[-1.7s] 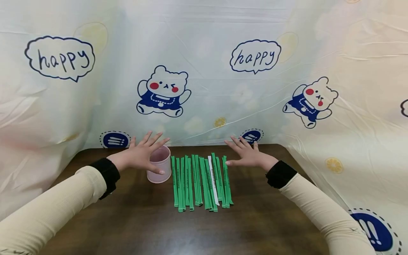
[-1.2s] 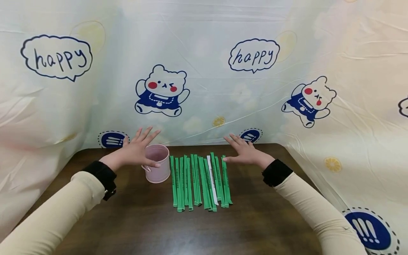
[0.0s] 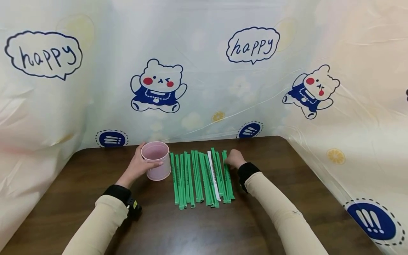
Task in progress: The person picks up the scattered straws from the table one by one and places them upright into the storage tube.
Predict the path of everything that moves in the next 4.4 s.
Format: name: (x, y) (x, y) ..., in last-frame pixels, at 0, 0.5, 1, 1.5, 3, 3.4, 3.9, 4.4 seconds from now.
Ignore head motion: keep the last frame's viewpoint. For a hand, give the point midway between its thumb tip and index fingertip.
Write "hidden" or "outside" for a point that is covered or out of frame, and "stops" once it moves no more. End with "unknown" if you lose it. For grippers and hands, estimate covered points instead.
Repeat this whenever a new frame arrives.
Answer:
green wrapped straw: (229, 174) (229, 174) (233, 165) (228, 134) (159, 153) (158, 155) (163, 153) (166, 154)
right hand: (222, 163) (220, 162) (228, 150) (222, 118) (153, 144) (153, 148) (158, 148) (168, 147)

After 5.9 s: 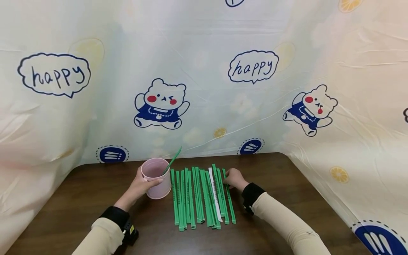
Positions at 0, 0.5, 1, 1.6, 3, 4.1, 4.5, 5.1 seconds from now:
green wrapped straw: (229, 196) (233, 196) (232, 177) (206, 130) (160, 163) (165, 168) stops
right hand: (220, 182) (223, 180) (222, 160) (203, 116) (156, 151) (162, 159) (165, 161) (171, 158)

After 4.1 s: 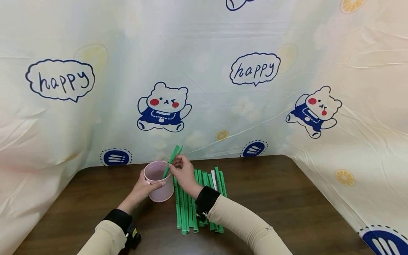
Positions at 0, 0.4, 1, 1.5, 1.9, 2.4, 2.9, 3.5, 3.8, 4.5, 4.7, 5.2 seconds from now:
green wrapped straw: (226, 199) (226, 199) (226, 199) (226, 199) (226, 199) (226, 199) (226, 199) (231, 198) (232, 198) (234, 194) (233, 186) (223, 156)
right hand: (164, 161) (168, 163) (174, 160) (197, 148) (213, 165) (218, 180) (214, 181) (216, 181) (218, 180) (223, 175) (223, 166) (221, 138)

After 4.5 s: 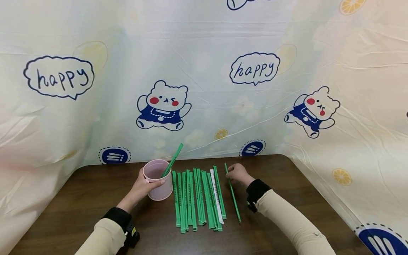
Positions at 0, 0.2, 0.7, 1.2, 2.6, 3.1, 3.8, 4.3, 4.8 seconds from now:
green wrapped straw: (233, 193) (231, 185) (223, 155) (200, 136) (168, 168) stops
right hand: (222, 174) (222, 165) (221, 138) (202, 120) (166, 159) (169, 160) (198, 153) (211, 173) (211, 178)

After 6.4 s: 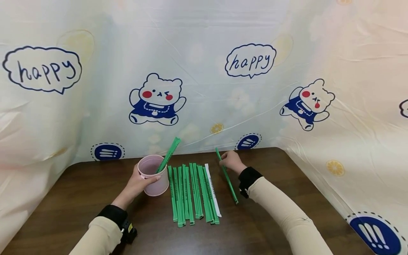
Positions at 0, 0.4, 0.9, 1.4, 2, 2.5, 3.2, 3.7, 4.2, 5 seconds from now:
green wrapped straw: (227, 176) (215, 146) (192, 127) (169, 149) (165, 162) stops
right hand: (215, 163) (212, 130) (192, 116) (167, 141) (163, 156) (162, 159) (176, 156) (203, 162) (203, 173) (206, 174)

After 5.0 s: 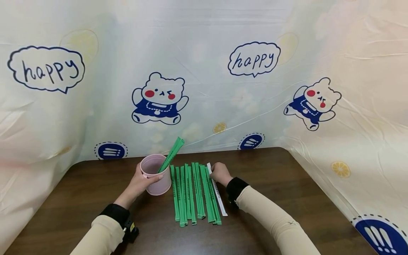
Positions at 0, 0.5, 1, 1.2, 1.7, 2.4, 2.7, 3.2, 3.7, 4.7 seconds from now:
white wrapped straw: (217, 189) (222, 187) (221, 168) (217, 157) (199, 131) (165, 137) (161, 160) (164, 165) stops
right hand: (208, 174) (210, 174) (211, 152) (209, 140) (194, 114) (162, 123) (158, 145) (162, 155) (167, 156) (194, 166)

